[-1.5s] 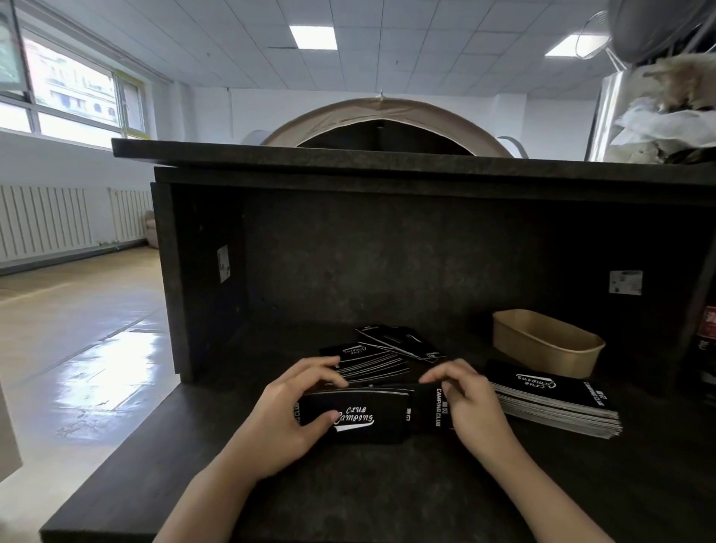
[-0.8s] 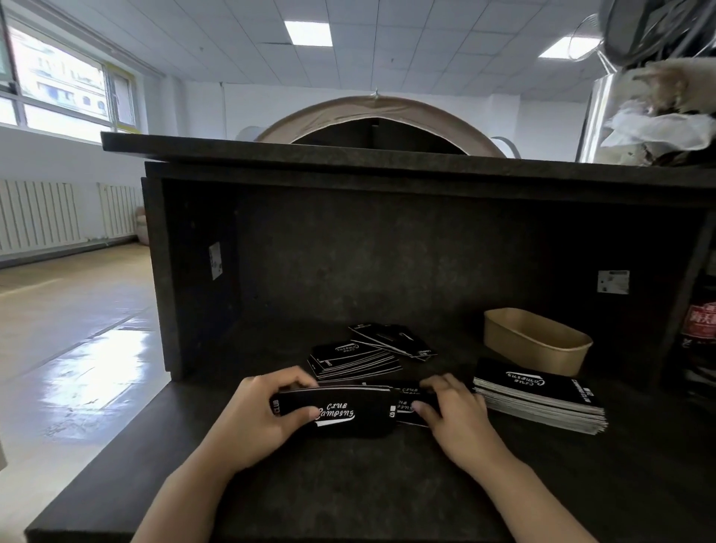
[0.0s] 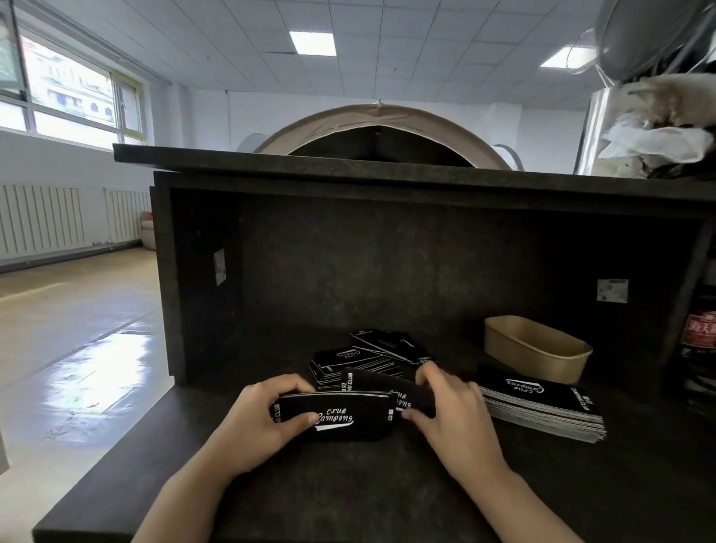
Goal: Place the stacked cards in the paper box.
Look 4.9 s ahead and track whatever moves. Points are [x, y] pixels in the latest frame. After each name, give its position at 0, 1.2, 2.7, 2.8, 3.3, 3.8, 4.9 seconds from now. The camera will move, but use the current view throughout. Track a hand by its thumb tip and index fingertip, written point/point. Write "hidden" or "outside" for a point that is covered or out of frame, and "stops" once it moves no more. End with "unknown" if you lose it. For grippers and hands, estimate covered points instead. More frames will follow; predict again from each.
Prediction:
stack of black printed cards: [336, 415] [346, 420] [353, 415] [353, 415] [353, 415] [365, 416] [520, 389]
left hand: [318, 416]/[316, 406] [328, 419]/[325, 417] [335, 417]/[334, 405] [335, 417]/[335, 406] [334, 418]/[340, 375] [342, 414]/[343, 393] [490, 395]/[499, 383]
right hand: [396, 408]/[412, 387] [400, 417]/[412, 381] [402, 419]/[414, 393] [402, 418]/[414, 392] [436, 403]/[415, 385] [387, 412]/[383, 409] [565, 416]/[557, 400]

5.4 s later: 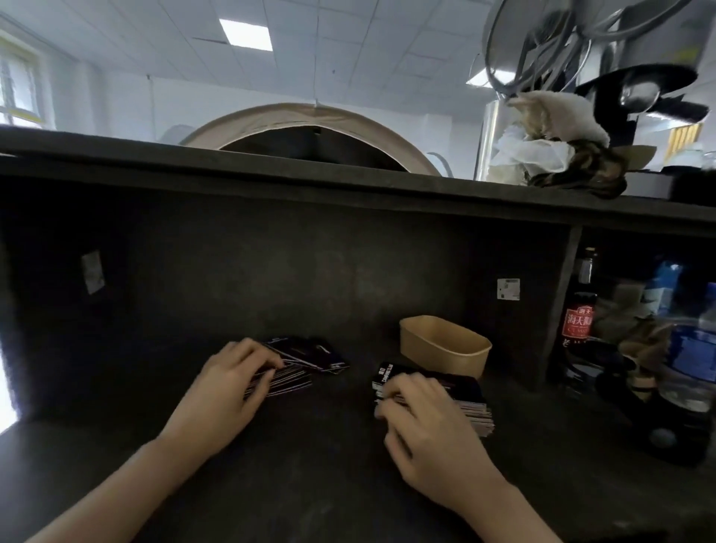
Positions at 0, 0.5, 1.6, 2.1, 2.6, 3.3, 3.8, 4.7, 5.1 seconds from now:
stack of black printed cards: [285, 367] [259, 374] [258, 393] [266, 390] [249, 388] [259, 401] [246, 400] [250, 400] [260, 401]
left hand: [271, 381]/[283, 366] [183, 410]/[192, 394] [237, 434]/[223, 386] [229, 386]/[239, 384] [188, 378]/[192, 379] [229, 415]/[236, 395] [213, 408]/[221, 394] [218, 408]/[224, 355] [213, 372]/[219, 392]
right hand: [384, 433]/[376, 420] [260, 399]/[283, 364] [301, 403]/[287, 370] [320, 380]/[316, 370] [319, 364]/[312, 359] [293, 381]/[293, 389] [315, 389]/[310, 362] [291, 365]/[294, 389] [282, 400]/[278, 396]

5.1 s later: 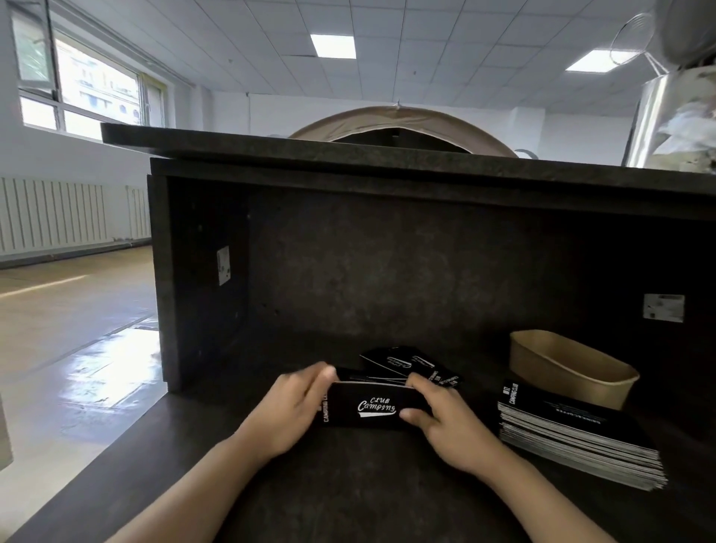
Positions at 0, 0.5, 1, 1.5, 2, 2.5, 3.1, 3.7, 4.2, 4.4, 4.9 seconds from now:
stack of black printed cards: [374, 404] [384, 406] [386, 402] [385, 401] [382, 413] [382, 418] [383, 409] [380, 411] [390, 422] [389, 419] [382, 418]
left hand: [334, 370]/[338, 390] [328, 393]/[331, 365] [334, 392]/[333, 378] [327, 364]/[337, 381] [324, 373]/[333, 370] [318, 378]/[323, 380] [293, 346]/[297, 354] [368, 410]/[367, 409] [329, 412]/[329, 386] [323, 383]/[323, 389] [364, 390]/[380, 403]
right hand: [397, 407]/[395, 403] [412, 411]/[416, 410] [415, 409]/[417, 410] [409, 404]/[412, 352] [407, 411]/[405, 414] [408, 414]/[404, 410] [404, 413]/[405, 410] [393, 417]/[401, 415] [410, 423]/[425, 421] [405, 419]/[414, 416] [397, 420]/[392, 408]

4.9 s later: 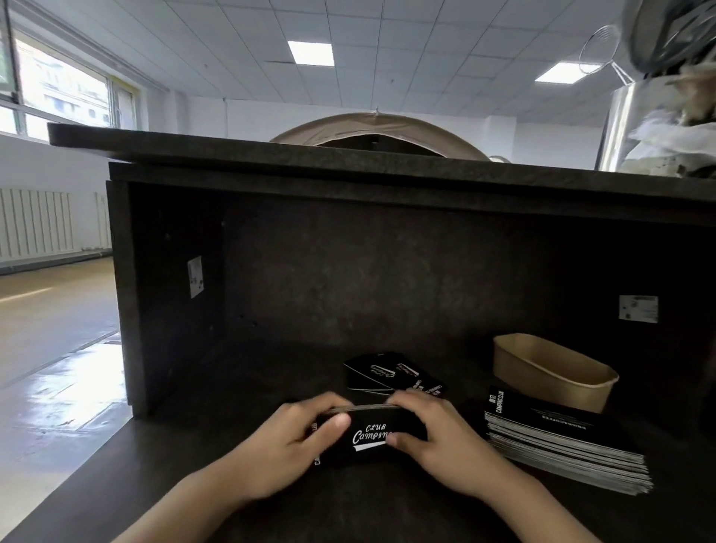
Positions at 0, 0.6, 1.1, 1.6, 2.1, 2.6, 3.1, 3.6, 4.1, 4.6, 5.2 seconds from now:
stack of black printed cards: [367, 434] [369, 441] [370, 436] [371, 427] [378, 440] [373, 435] [368, 429] [305, 358] [331, 426] [352, 425] [337, 420]
left hand: [347, 406]/[364, 419] [297, 437]/[306, 407] [284, 371]/[287, 379] [345, 396]/[363, 417] [310, 434]/[315, 413] [285, 370]/[289, 372] [340, 395]/[363, 402] [286, 374]/[291, 364] [305, 425]/[308, 420] [336, 431]/[341, 366] [327, 425]/[321, 417]
right hand: [382, 435]/[377, 423] [390, 440]/[400, 436] [389, 436]/[388, 395] [383, 431]/[389, 421] [396, 442]/[414, 432] [386, 435]/[387, 411] [383, 435]/[393, 425] [373, 471]/[375, 407] [407, 409]/[399, 388] [379, 393]/[372, 423] [403, 392]/[399, 364]

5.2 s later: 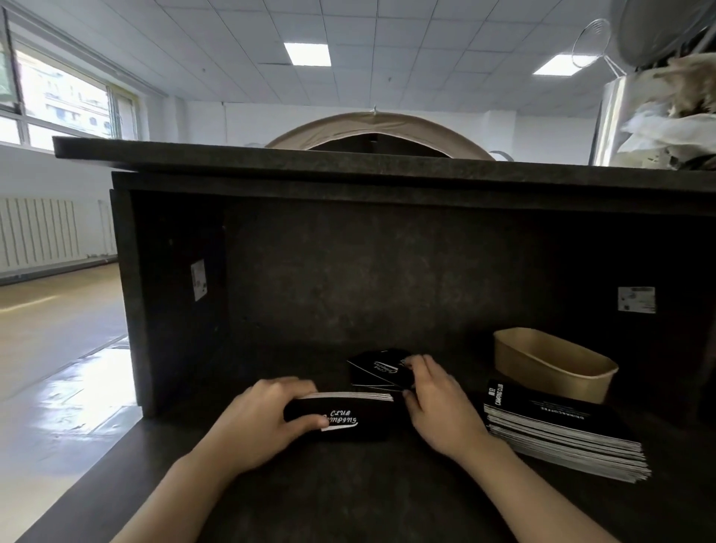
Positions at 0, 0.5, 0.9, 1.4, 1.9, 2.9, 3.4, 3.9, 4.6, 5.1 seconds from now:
stack of black printed cards: [339, 416] [335, 409] [336, 410] [340, 412] [337, 411] [340, 409] [324, 404] [324, 404] [317, 403] [323, 402]
left hand: [329, 421]/[323, 414] [327, 411]/[327, 404] [309, 367]/[338, 387] [328, 418]/[344, 392] [320, 406]/[339, 385] [329, 424]/[349, 377] [307, 411]/[329, 376] [311, 382]/[331, 375] [302, 388]/[322, 374] [297, 365]/[322, 380]
right hand: [403, 388]/[400, 360] [396, 398]/[399, 374] [441, 358]/[426, 363] [362, 400]/[353, 382] [429, 397]/[416, 380] [359, 408]/[364, 379] [379, 416]/[398, 388] [382, 403]/[396, 386] [409, 397]/[401, 381] [391, 388]/[400, 396]

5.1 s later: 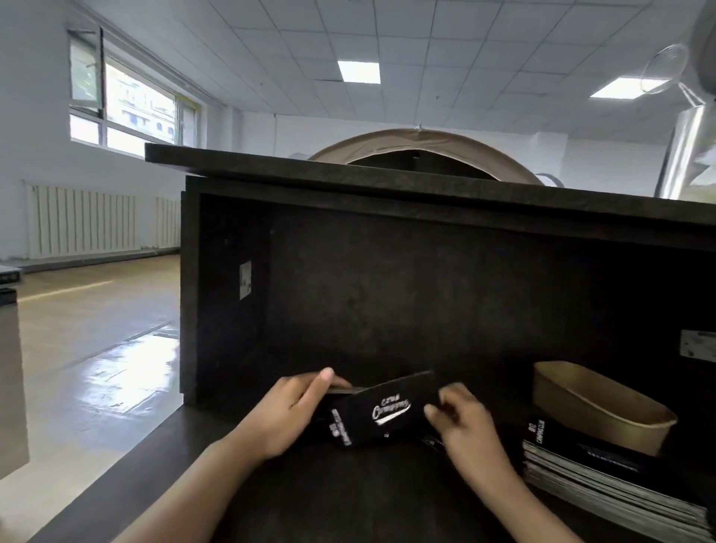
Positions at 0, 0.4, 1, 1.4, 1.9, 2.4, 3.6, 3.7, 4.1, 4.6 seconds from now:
stack of black printed cards: [356, 412] [360, 416] [359, 416] [359, 418] [356, 411] [367, 423] [348, 415] [350, 416] [355, 420] [365, 423]
left hand: [333, 372]/[356, 390] [343, 418]/[362, 387] [340, 414]/[360, 390] [341, 416]/[360, 392] [339, 382]/[359, 383] [359, 426]/[377, 401] [333, 412]/[332, 399] [334, 414]/[332, 400] [323, 364]/[346, 399] [356, 423]/[362, 404]
right hand: [423, 407]/[432, 417] [419, 441]/[427, 422] [437, 426]/[410, 395] [431, 420]/[428, 407] [477, 372]/[482, 334] [385, 425]/[393, 380] [420, 430]/[421, 406] [422, 420]/[418, 409] [445, 384]/[440, 392] [380, 432]/[390, 379]

